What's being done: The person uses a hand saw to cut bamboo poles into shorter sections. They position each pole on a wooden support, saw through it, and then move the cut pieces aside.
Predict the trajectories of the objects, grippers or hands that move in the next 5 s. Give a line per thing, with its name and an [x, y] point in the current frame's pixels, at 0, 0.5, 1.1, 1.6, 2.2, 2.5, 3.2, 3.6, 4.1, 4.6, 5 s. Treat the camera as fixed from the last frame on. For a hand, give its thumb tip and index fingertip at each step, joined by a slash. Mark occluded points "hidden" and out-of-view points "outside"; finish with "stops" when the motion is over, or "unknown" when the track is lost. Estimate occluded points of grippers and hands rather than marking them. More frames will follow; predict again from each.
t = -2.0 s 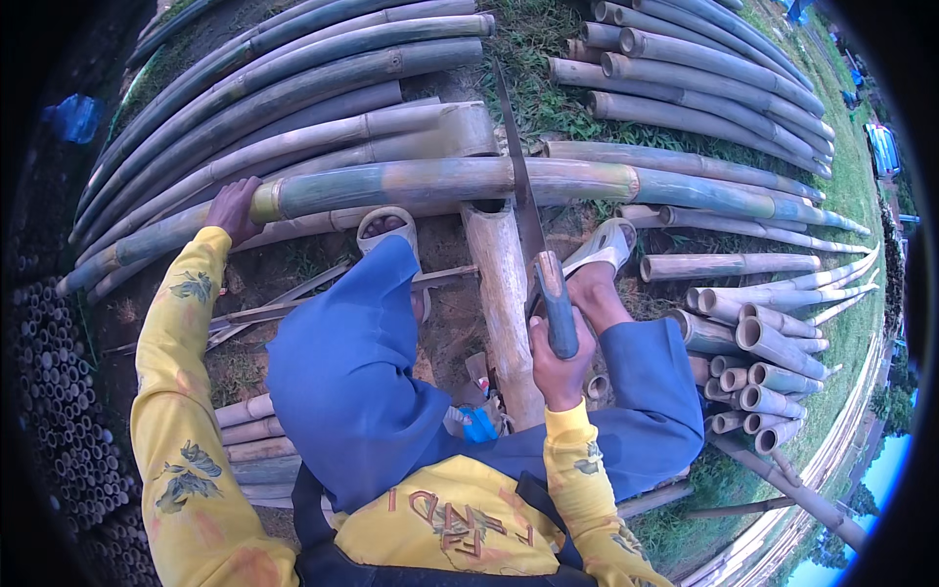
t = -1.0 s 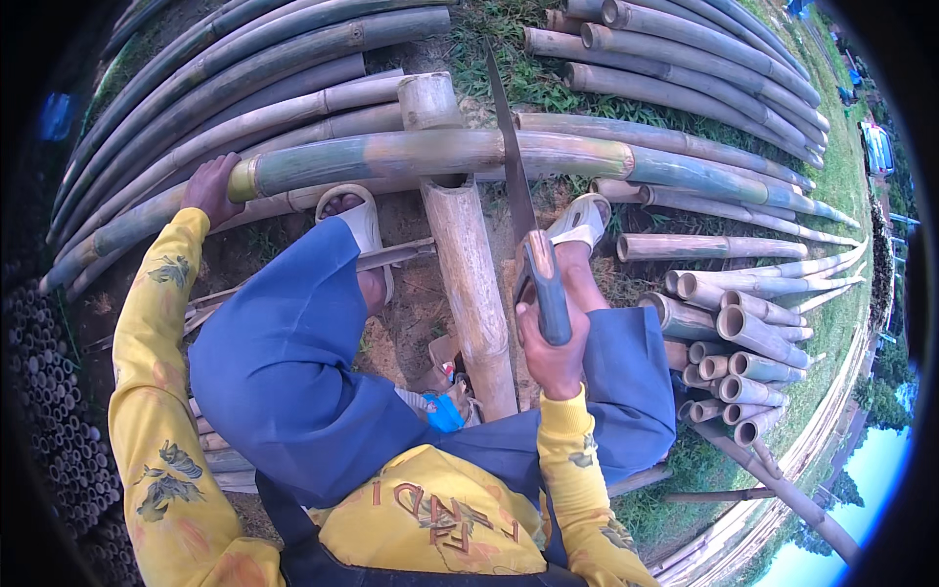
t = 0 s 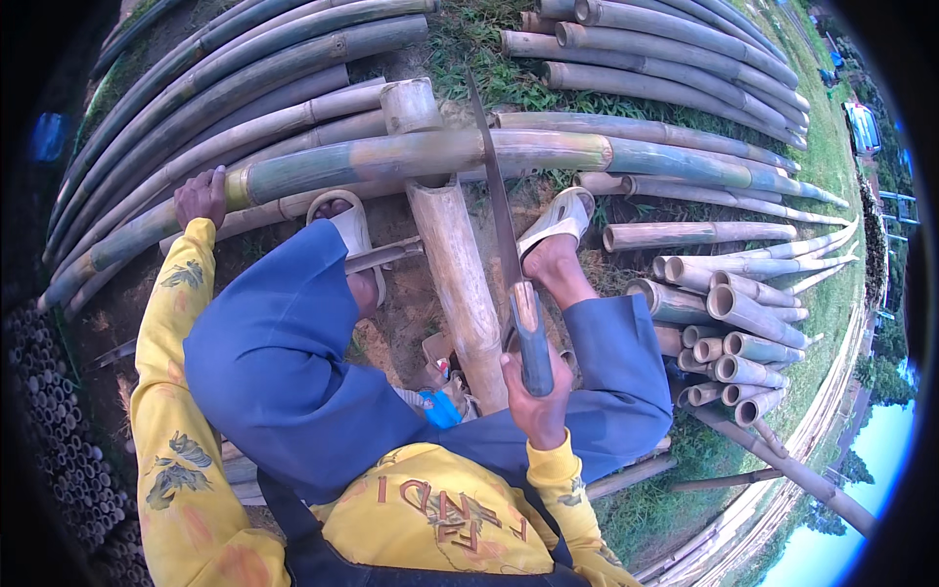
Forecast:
hand saw: [508, 249] [503, 221] [522, 301] [514, 281] [522, 323] [500, 180] [520, 314] [503, 261] [504, 262] [505, 265] [496, 191]
left hand: [221, 166]/[213, 171] [216, 172]/[211, 174] [214, 173]/[208, 175] [211, 176]/[206, 177] [213, 177]/[209, 177] [221, 168]/[216, 169] [215, 179]/[211, 179] [216, 178]/[211, 178] [218, 186]/[214, 186] [215, 188]/[215, 186] [224, 177]/[224, 179]
right hand: [506, 359]/[515, 346] [509, 320]/[519, 317] [526, 409]/[536, 395] [521, 388]/[533, 373] [530, 442]/[538, 426] [507, 272]/[514, 264] [523, 416]/[530, 390] [504, 352]/[512, 340] [511, 365]/[518, 345] [510, 365]/[517, 345] [504, 280]/[511, 276]

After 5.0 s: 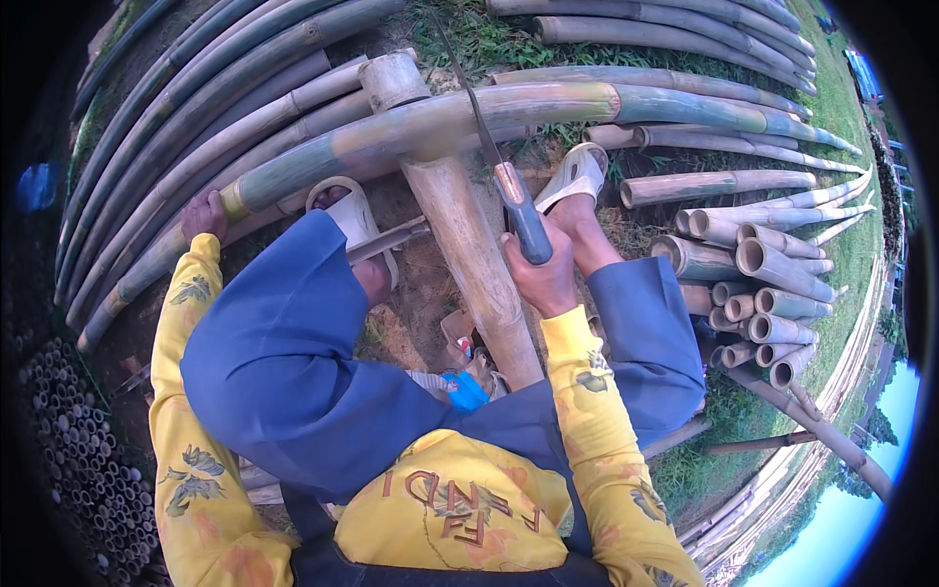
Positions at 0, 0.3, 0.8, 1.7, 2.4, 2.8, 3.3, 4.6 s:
hand saw: [490, 154] [509, 226] [494, 166] [485, 156] [510, 160] [502, 185] [496, 169] [492, 171]
shorter green bamboo section: [246, 194] [247, 200] [248, 210] [254, 221] [243, 232] [251, 262] [251, 246] [243, 221]
long green bamboo pole: [672, 107] [655, 90] [653, 94] [659, 90] [658, 78] [659, 109] [668, 108] [730, 151]
left hand: [212, 192]/[213, 194] [208, 197]/[210, 199] [210, 203]/[212, 204] [235, 249]/[227, 220] [229, 270]/[214, 232] [250, 287]/[223, 251] [241, 278]/[219, 249] [366, 142]/[366, 121]
right hand: [513, 247]/[520, 242] [526, 324]/[532, 307] [509, 258]/[518, 258] [492, 239]/[501, 233] [540, 273]/[551, 273] [534, 289]/[543, 278] [523, 262]/[535, 260] [495, 250]/[510, 259]

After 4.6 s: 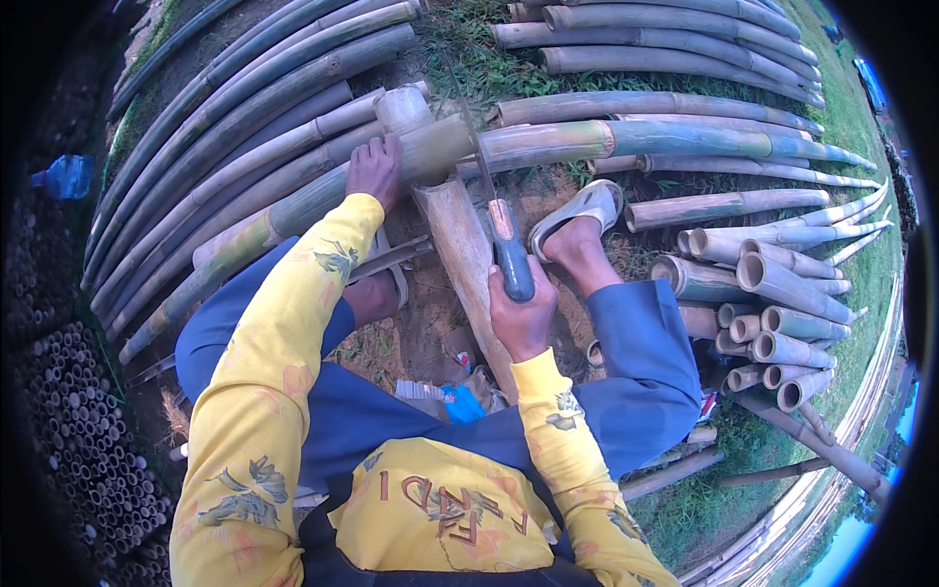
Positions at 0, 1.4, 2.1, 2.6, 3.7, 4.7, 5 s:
hand saw: [491, 194] [586, 365] [525, 346] [474, 215] [612, 269] [661, 157] [660, 162]
shorter green bamboo section: [271, 227] [280, 217] [255, 198] [252, 207] [268, 170] [324, 135] [330, 141]
left hand: [387, 166]/[387, 146] [409, 181]/[399, 134] [418, 131]/[409, 79] [421, 137]/[415, 78] [414, 126]/[412, 74] [398, 101]/[403, 74] [404, 99]/[409, 73]
right hand: [493, 267]/[506, 276] [600, 508]/[616, 500] [541, 442]/[558, 438] [502, 269]/[513, 271] [560, 382]/[574, 380] [613, 213]/[624, 193] [587, 221]/[606, 203]

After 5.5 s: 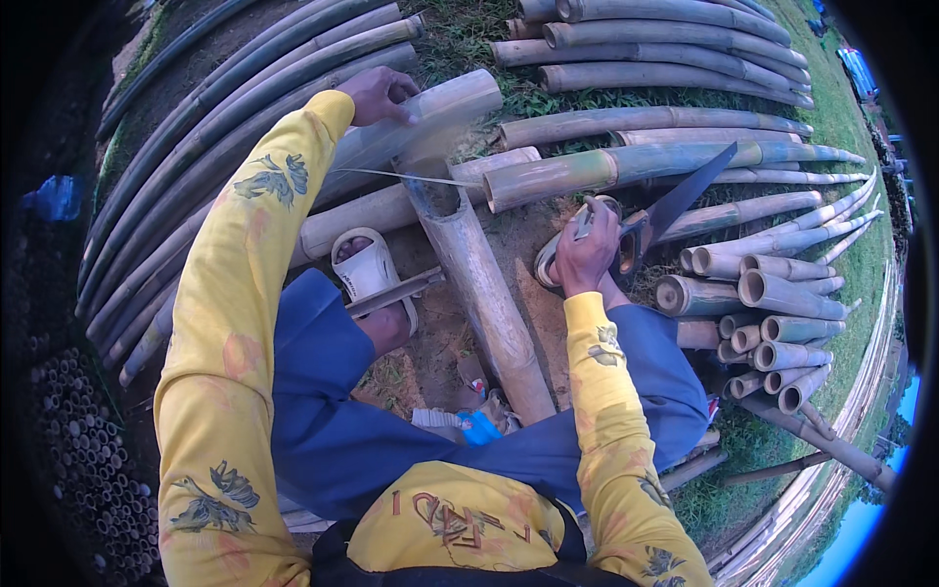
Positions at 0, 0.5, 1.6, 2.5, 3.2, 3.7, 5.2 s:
shorter green bamboo section: [315, 173] [323, 173] [300, 199] [296, 263] [265, 131] [258, 62] [241, 2]
long green bamboo pole: [682, 158] [682, 158] [682, 158] [682, 158] [682, 158] [682, 158] [725, 165]
left hand: [413, 119]/[415, 92] [423, 124]/[422, 94] [435, 183]/[422, 132] [204, 338]/[230, 332] [138, 190]/[158, 180] [223, 180]/[198, 178] [551, 200]/[546, 163]
right hand: [573, 218]/[587, 197] [396, 207]/[402, 199] [694, 369]/[719, 342] [554, 136]/[554, 151] [592, 86]/[584, 95] outside [702, 318]/[708, 294]

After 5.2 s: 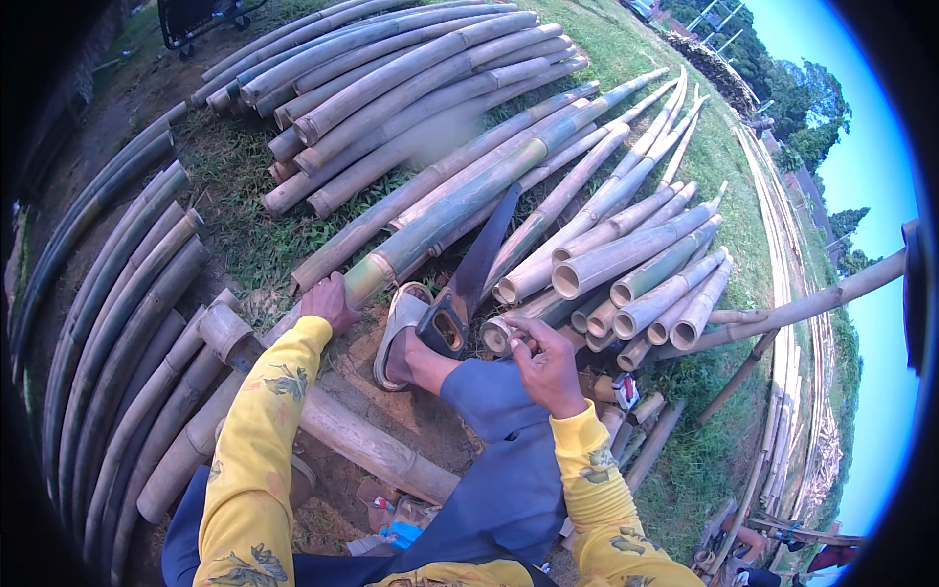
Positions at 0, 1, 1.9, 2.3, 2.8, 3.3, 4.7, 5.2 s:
long green bamboo pole: [477, 191] [333, 317] [306, 309] [305, 306] [252, 324] [226, 403] [325, 278] [325, 278]
thin split bamboo measuring stick: [196, 576] [196, 576] [196, 576] [196, 576] [196, 576] [196, 576] [154, 481] [157, 465]
left hand: [355, 317]/[335, 288] [145, 559]/[126, 528] [289, 362]/[265, 322] [277, 356]/[258, 325] [147, 495]/[127, 455] [149, 549]/[128, 518] [150, 460]/[156, 453] [134, 479]/[138, 473]
right hand: [518, 343]/[511, 320] [518, 347]/[509, 326] [504, 362]/[494, 325] [504, 372]/[492, 331] [490, 369]/[477, 331] [386, 396]/[358, 380] [314, 331]/[289, 314] [259, 379]/[239, 356]

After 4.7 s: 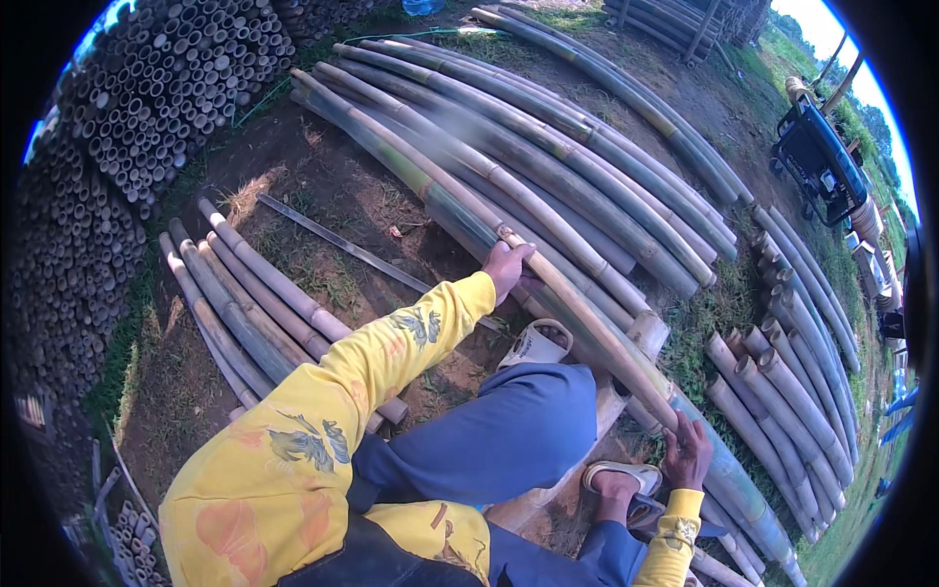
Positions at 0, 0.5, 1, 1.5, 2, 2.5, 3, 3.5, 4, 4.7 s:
hand saw: [701, 528] [701, 528] [701, 528] [701, 528] [701, 528] [701, 528] [682, 522] [676, 523] [683, 529] [711, 548]
thin split bamboo measuring stick: [506, 239] [509, 234] [517, 246] [516, 245] [516, 234] [540, 262] [539, 261] [534, 253] stops
left hand: [531, 241]/[532, 246] [487, 200]/[491, 205] [492, 210]/[493, 216] [497, 216]/[500, 238] [502, 216]/[503, 242] [581, 354]/[604, 311] [584, 355]/[601, 314] [582, 352]/[595, 311] [581, 346]/[597, 305] [585, 348]/[604, 309]
right hand: [666, 432]/[679, 411] [638, 393]/[654, 373] [629, 391]/[642, 370] [630, 382]/[641, 364] [636, 377]/[646, 360] [631, 376]/[642, 360] [625, 506]/[630, 517] [608, 495]/[612, 497] [643, 498]/[648, 508] [624, 539]/[623, 546]

